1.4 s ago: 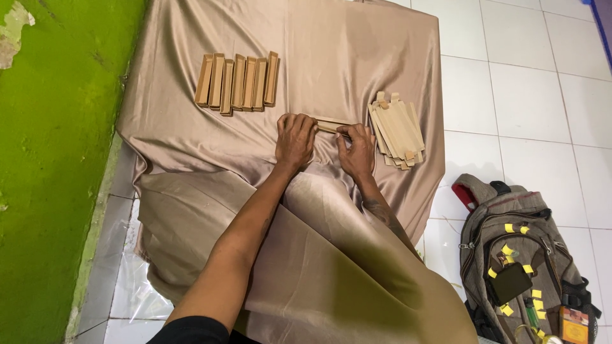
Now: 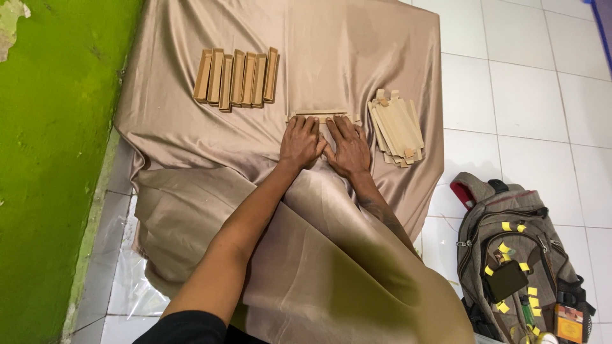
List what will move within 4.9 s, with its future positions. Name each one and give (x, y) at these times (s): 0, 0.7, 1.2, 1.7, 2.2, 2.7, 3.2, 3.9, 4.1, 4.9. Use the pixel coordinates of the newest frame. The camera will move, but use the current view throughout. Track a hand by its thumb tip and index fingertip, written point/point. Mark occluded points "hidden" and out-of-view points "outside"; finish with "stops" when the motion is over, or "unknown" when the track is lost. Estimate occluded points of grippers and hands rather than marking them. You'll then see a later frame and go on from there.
brown cardboard box blank: (321, 120) (324, 119) (324, 118) (324, 120) (326, 131) (325, 133) (323, 136) (325, 139) stops
left hand: (323, 136)/(318, 121) (320, 133)/(314, 122) (319, 135)/(311, 119) (316, 135)/(311, 125) (317, 129)/(309, 131) (314, 127)/(313, 126) (310, 133)/(307, 129) (314, 137)/(315, 129) (318, 140)/(320, 131) (323, 139)/(316, 132)
right hand: (324, 142)/(327, 120) (322, 141)/(327, 119) (320, 144)/(331, 118) (325, 144)/(330, 131) (342, 128)/(340, 122) (339, 133)/(337, 130) (334, 139)/(332, 134) (328, 148)/(333, 141) (327, 145)/(331, 139) (328, 148)/(330, 137)

